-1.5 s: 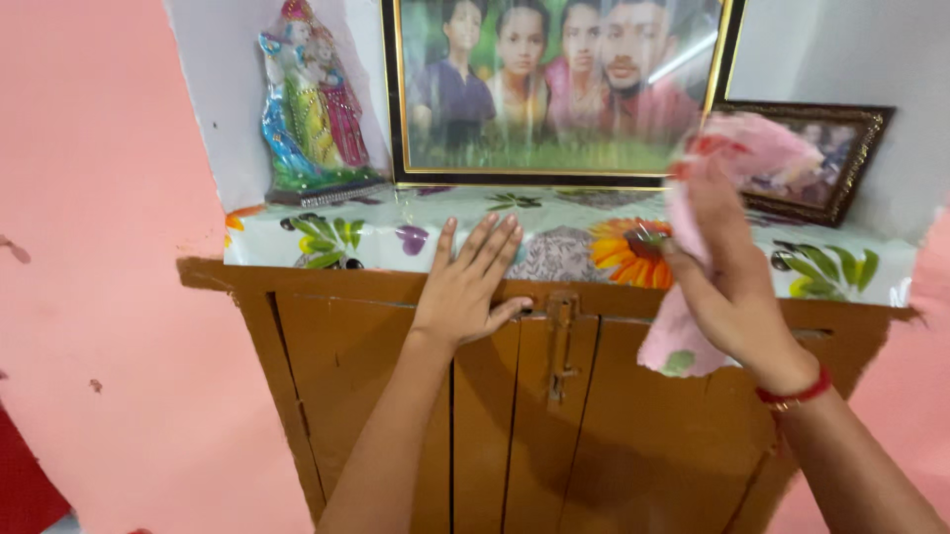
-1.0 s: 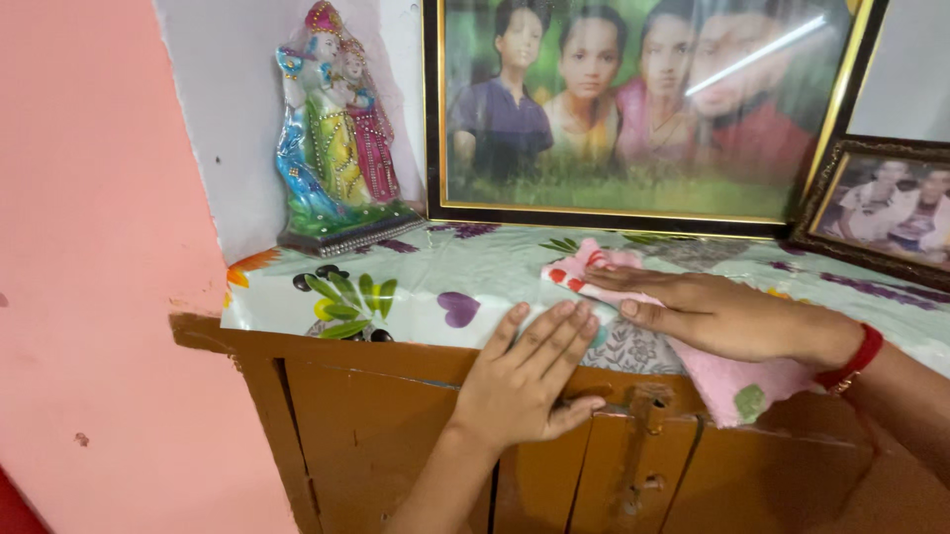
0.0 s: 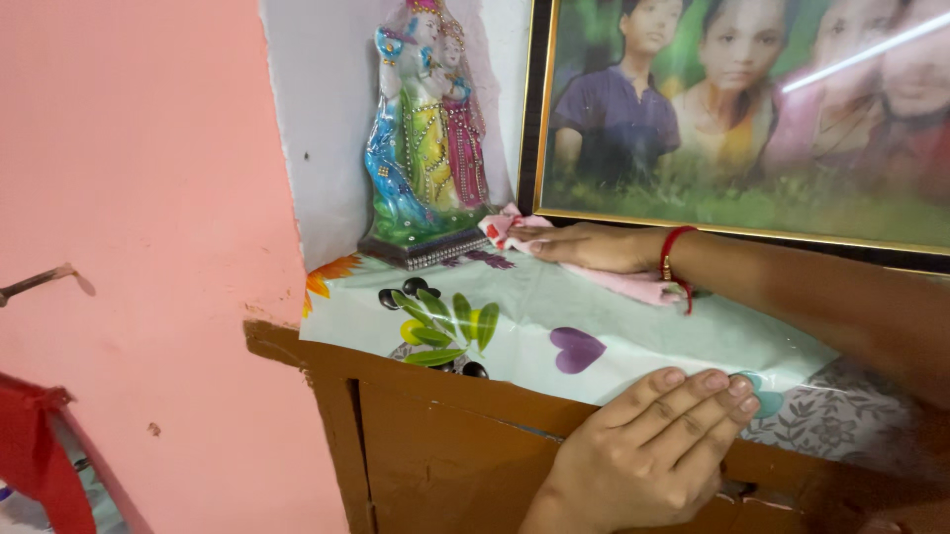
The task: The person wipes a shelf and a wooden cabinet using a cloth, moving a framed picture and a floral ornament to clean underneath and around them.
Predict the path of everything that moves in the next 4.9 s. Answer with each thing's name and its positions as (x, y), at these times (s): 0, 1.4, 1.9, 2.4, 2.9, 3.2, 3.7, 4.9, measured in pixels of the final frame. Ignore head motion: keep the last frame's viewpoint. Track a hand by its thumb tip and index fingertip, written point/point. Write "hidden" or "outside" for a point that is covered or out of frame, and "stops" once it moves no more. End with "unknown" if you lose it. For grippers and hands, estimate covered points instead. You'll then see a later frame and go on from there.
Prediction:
pink patterned cloth: (594, 273) (693, 294) outside (852, 447) outside (651, 354) outside (876, 460)
left hand: (715, 450)/(739, 400) (697, 443)/(718, 396) (697, 440)/(719, 395) (691, 436)/(705, 399) (693, 441)/(711, 399) (691, 441)/(693, 408) (688, 437)/(710, 398) (689, 457)/(707, 407)
right hand: (530, 251)/(506, 239) (629, 262)/(600, 245) outside (781, 346)/(742, 307) (921, 365)/(831, 317) (582, 293)/(550, 269) (949, 327)/(893, 277) (761, 375)/(691, 326)

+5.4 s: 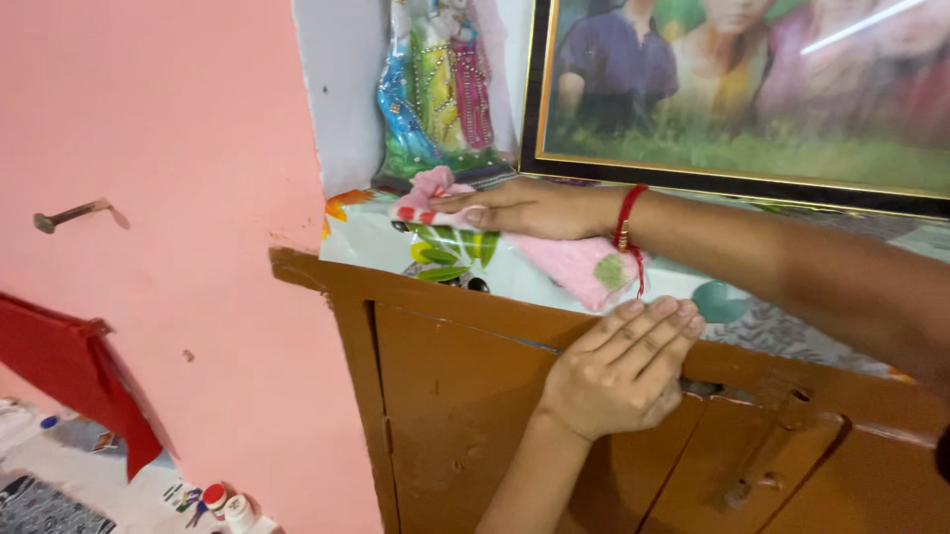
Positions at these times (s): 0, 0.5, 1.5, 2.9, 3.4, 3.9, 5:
pink patterned cloth: (552, 255) (581, 209) outside outside outside (663, 356) (435, 302)
left hand: (673, 368)/(692, 318) (672, 364)/(693, 320) (645, 353)/(673, 313) (644, 353)/(662, 309) (649, 355)/(669, 310) (649, 377)/(649, 342) (659, 371)/(671, 325)
right hand: (471, 221)/(437, 208) (540, 187)/(543, 200) outside outside outside (591, 280)/(564, 249) (420, 238)/(408, 229)

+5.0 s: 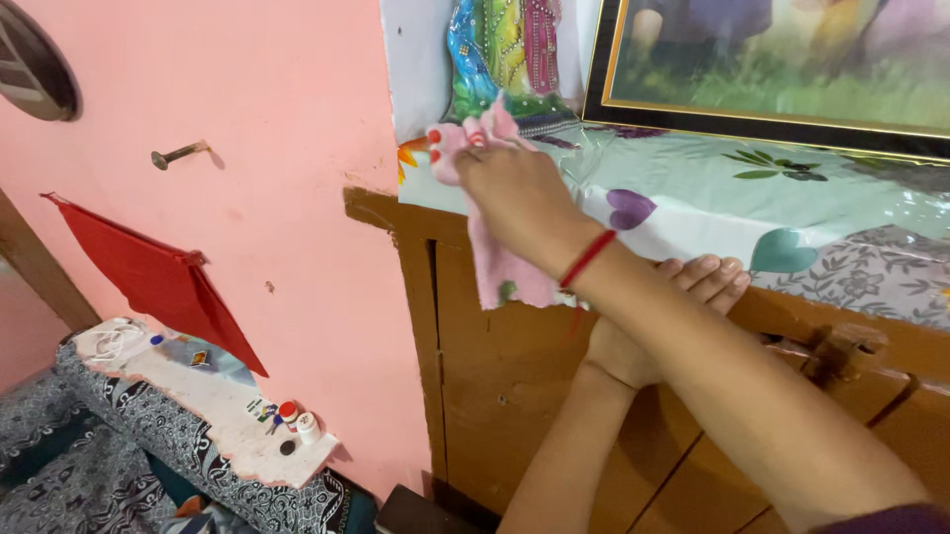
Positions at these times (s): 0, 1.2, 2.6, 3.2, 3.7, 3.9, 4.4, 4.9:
pink patterned cloth: (494, 245) (838, 201) (618, 220) (485, 238) (543, 258) (679, 281) (559, 258) (594, 257)
left hand: (715, 323)/(732, 278) (569, 260)/(540, 180) (539, 257)/(538, 204) (538, 271)/(531, 241) (526, 256)/(528, 218) (522, 252)/(530, 208) (524, 254)/(525, 224) (524, 254)/(526, 209)
right hand: (483, 182)/(472, 173) (862, 83)/(833, 51) (536, 174)/(517, 142) (417, 189)/(409, 140) (518, 196)/(503, 171) (651, 227)/(649, 184) (510, 213)/(462, 195) (544, 188)/(535, 164)

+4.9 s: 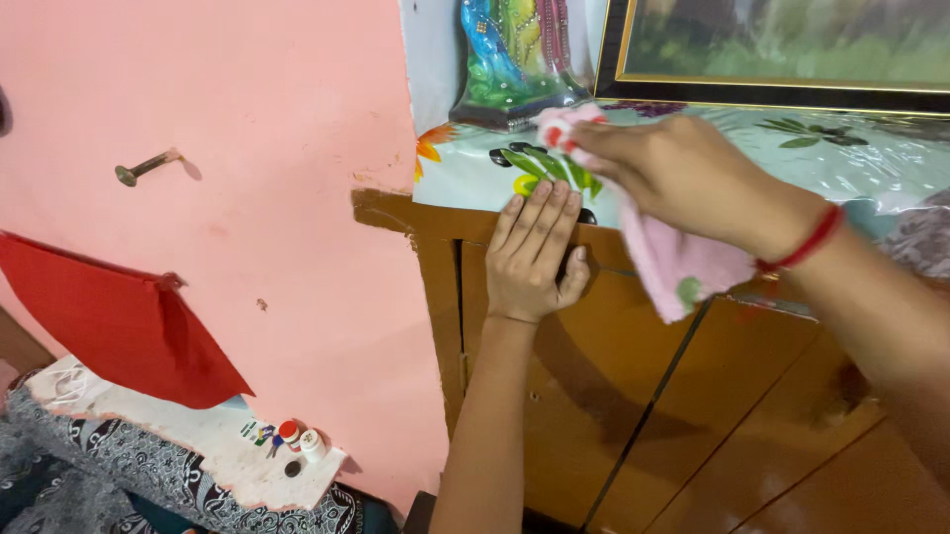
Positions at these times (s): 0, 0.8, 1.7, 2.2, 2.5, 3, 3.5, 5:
pink patterned cloth: (656, 240) (647, 198) (672, 202) (875, 184) outside (677, 207) outside outside
left hand: (573, 243)/(572, 194) (569, 241)/(574, 191) (561, 241)/(567, 193) (553, 240)/(561, 194) (552, 239)/(561, 192) (540, 236)/(545, 195) (536, 242)/(536, 192) outside
right hand: (597, 170)/(581, 145) (550, 138)/(547, 138) (583, 140)/(567, 135) (802, 124)/(785, 125) outside (612, 135)/(606, 140) outside outside

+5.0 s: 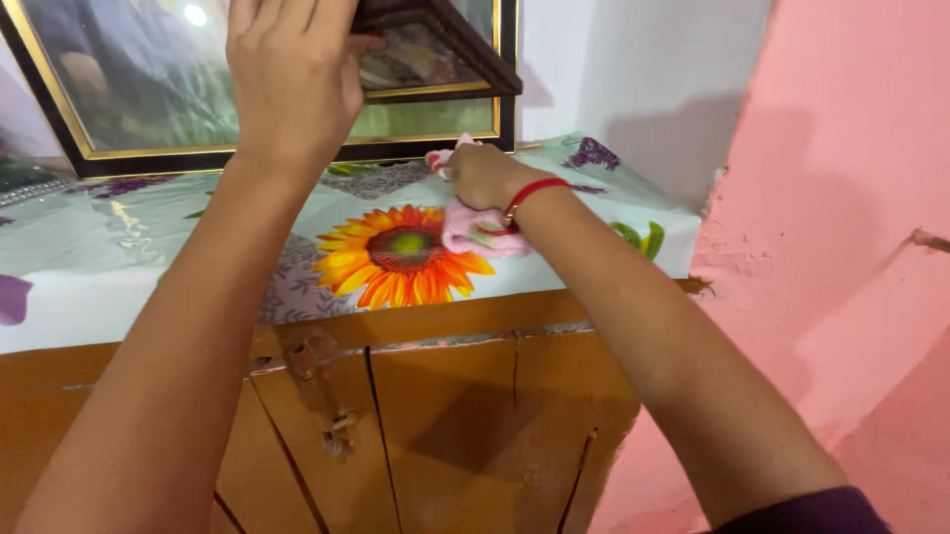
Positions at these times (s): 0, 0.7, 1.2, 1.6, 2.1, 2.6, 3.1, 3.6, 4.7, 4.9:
pink patterned cloth: (472, 223) (464, 238) (543, 215) (620, 211) (414, 312) (619, 281) (403, 338) (663, 294) (616, 219) (617, 215)
small brown framed photo: (423, 47) (379, 49) (377, 71) (381, 78) (389, 76) (395, 85) (385, 85) (399, 114) (582, 109) (582, 109)
left hand: (351, 51)/(364, 10) (273, 64)/(261, 5) (276, 75)/(271, 28) (287, 77)/(280, 39) (276, 80)/(291, 26) (282, 86)/(305, 43) (271, 100)/(299, 57) (311, 94)/(332, 70) (370, 102)/(357, 58) (370, 107)/(360, 75)
right hand: (454, 175)/(455, 175) (369, 197)/(374, 202) (469, 174)/(471, 178) (569, 169)/(574, 171) (336, 235)/(335, 233) (593, 194)/(597, 201) (392, 278)/(362, 227) (691, 241)/(652, 191) (629, 108)/(665, 101) (625, 110)/(673, 107)

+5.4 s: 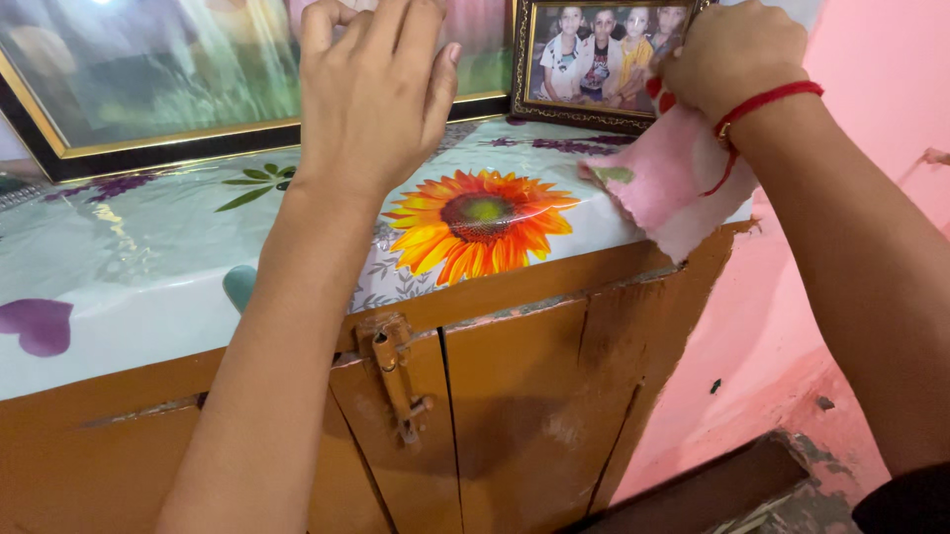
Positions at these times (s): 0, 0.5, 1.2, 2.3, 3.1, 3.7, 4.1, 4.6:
pink patterned cloth: (675, 175) (628, 428) (531, 296) (506, 186) (555, 300) (151, 395) (375, 375) (701, 318)
left hand: (435, 62)/(428, 37) (434, 80)/(430, 63) (489, 327)/(424, 236) (435, 322)/(427, 286) (289, 381)/(265, 332) (321, 393)/(297, 350) (308, 387)/(285, 337) (308, 383)/(282, 332)
right hand: (657, 70)/(705, 61) (611, 340)/(582, 363) (458, 205)/(432, 129) (461, 148)/(473, 153) (519, 266)/(498, 193) outside (299, 302)/(273, 258) (571, 280)/(563, 227)

